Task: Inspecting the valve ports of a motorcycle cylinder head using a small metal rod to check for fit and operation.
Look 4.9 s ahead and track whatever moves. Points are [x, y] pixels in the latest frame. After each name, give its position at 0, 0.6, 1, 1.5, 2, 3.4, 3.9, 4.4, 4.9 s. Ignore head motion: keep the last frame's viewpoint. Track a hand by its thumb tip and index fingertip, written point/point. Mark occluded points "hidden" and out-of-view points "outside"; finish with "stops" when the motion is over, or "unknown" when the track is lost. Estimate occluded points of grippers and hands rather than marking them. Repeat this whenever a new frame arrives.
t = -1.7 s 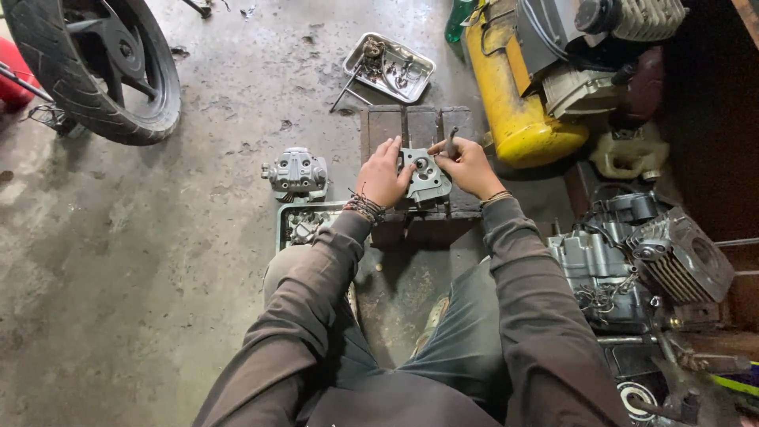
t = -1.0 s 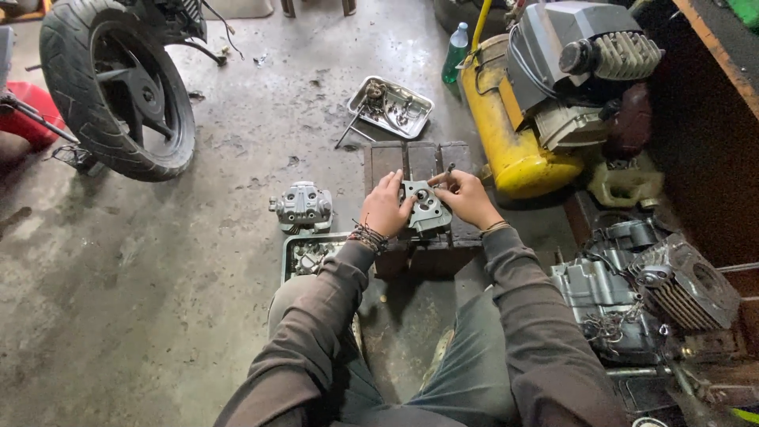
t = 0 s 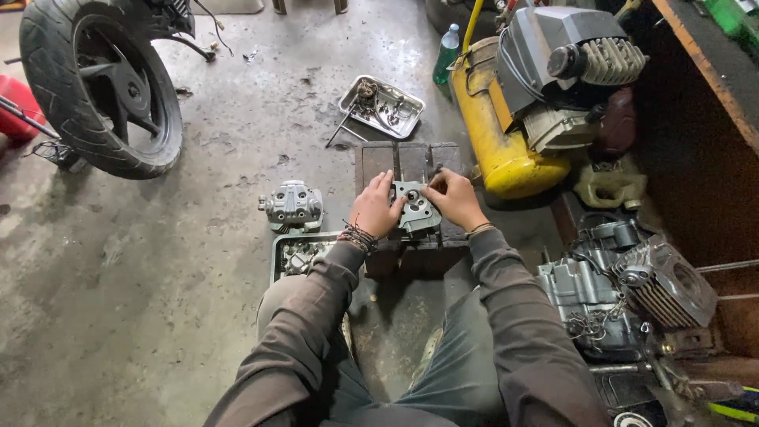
left hand: [404, 200]/[390, 171] [404, 201]/[391, 171] [403, 200]/[390, 170] [403, 200]/[389, 172] [403, 200]/[390, 171] [431, 217]/[423, 181] [433, 220]/[426, 180] [432, 224]/[423, 180] [433, 229]/[424, 178]
right hand: [424, 192]/[430, 187] [421, 194]/[428, 189] [424, 192]/[427, 185] [423, 195]/[429, 191] [419, 192]/[428, 178] [433, 192]/[432, 180] [436, 198]/[433, 183] [432, 201]/[433, 175] [426, 217]/[429, 185]

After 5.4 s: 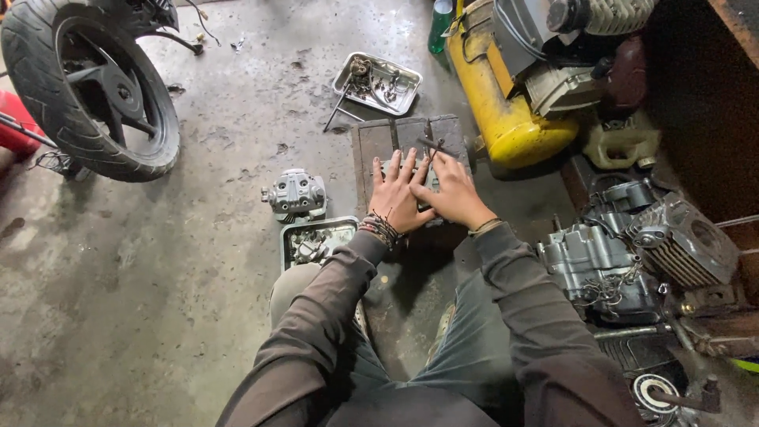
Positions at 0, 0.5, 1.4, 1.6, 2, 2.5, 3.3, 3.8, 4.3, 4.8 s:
right hand: [413, 187]/[430, 153] [423, 186]/[442, 151] [438, 175]/[444, 151] [455, 169]/[454, 148] [455, 174]/[449, 196] [456, 169]/[467, 131] [425, 179]/[442, 135] [457, 166]/[457, 181] [458, 165]/[455, 164] [460, 160]/[465, 137]

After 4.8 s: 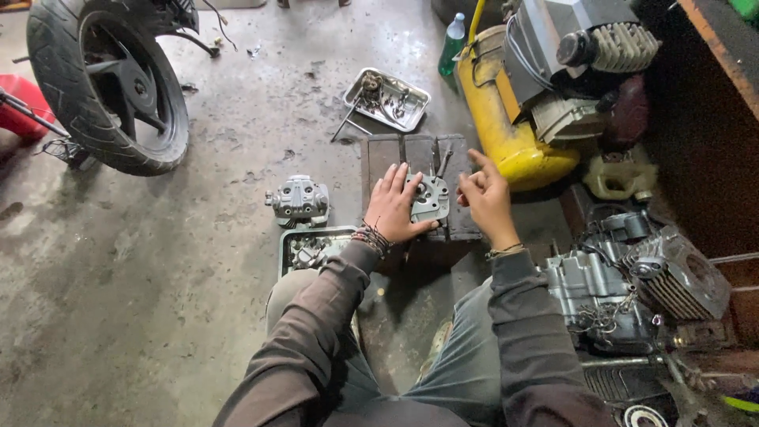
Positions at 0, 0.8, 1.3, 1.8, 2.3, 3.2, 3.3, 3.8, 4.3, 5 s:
right hand: [463, 177]/[469, 155] [452, 175]/[452, 156] [489, 156]/[481, 169] [487, 146]/[483, 140] [494, 146]/[505, 132] [480, 153]/[469, 156] [482, 150]/[475, 155] [492, 151]/[479, 155] [488, 154]/[484, 148] [491, 154]/[504, 141]

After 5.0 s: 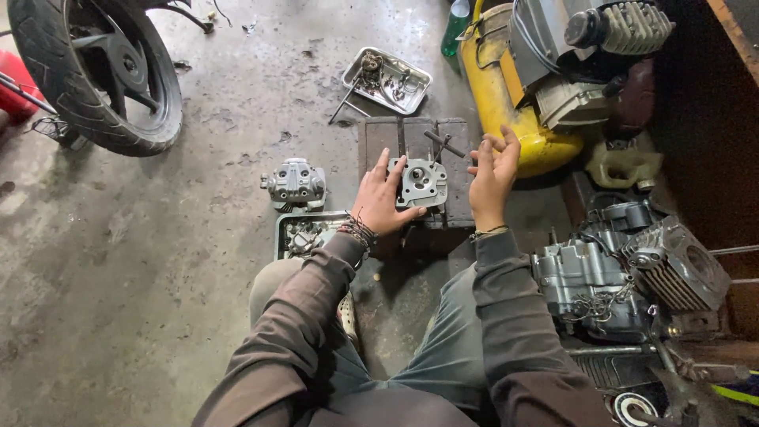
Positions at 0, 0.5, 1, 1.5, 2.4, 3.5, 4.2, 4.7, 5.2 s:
right hand: [487, 142]/[501, 128] [462, 152]/[469, 130] [472, 145]/[489, 124] [488, 145]/[471, 149] [473, 147]/[464, 151] [464, 148]/[457, 136] [478, 145]/[469, 148] [475, 145]/[468, 144] [477, 143]/[500, 124]

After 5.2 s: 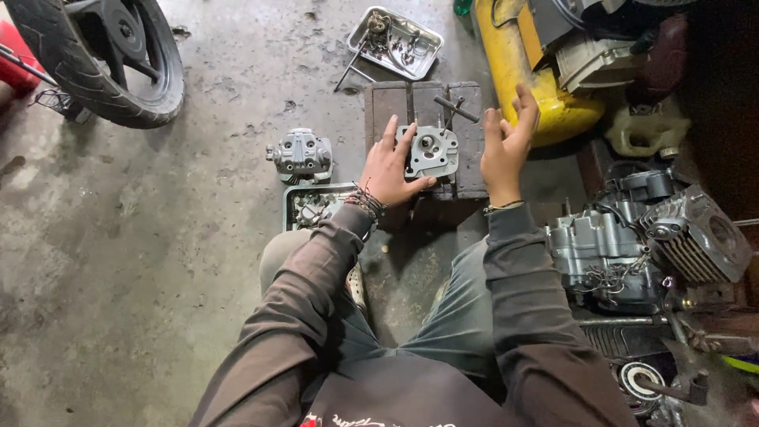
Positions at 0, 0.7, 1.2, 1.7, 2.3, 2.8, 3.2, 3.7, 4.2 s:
right hand: [490, 109]/[515, 87] [492, 112]/[480, 113] [492, 112]/[482, 111] [493, 110]/[486, 109] [462, 107]/[491, 70] [451, 113]/[455, 93] [480, 111]/[471, 113] [478, 114]/[478, 110] [464, 121]/[463, 117]

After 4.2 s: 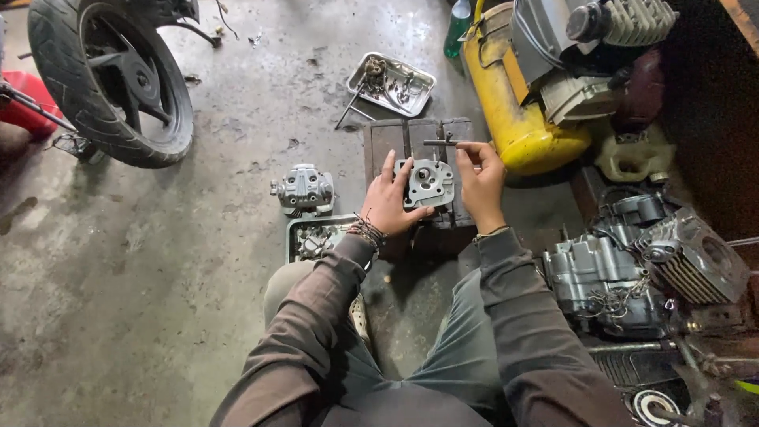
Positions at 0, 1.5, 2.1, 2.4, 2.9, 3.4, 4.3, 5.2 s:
right hand: [458, 150]/[458, 146] [465, 161]/[464, 153] [438, 169]/[438, 164] [438, 173]/[430, 166] [431, 175]/[432, 161] [437, 169]/[432, 163] [437, 167]/[432, 163] [427, 166]/[436, 153]

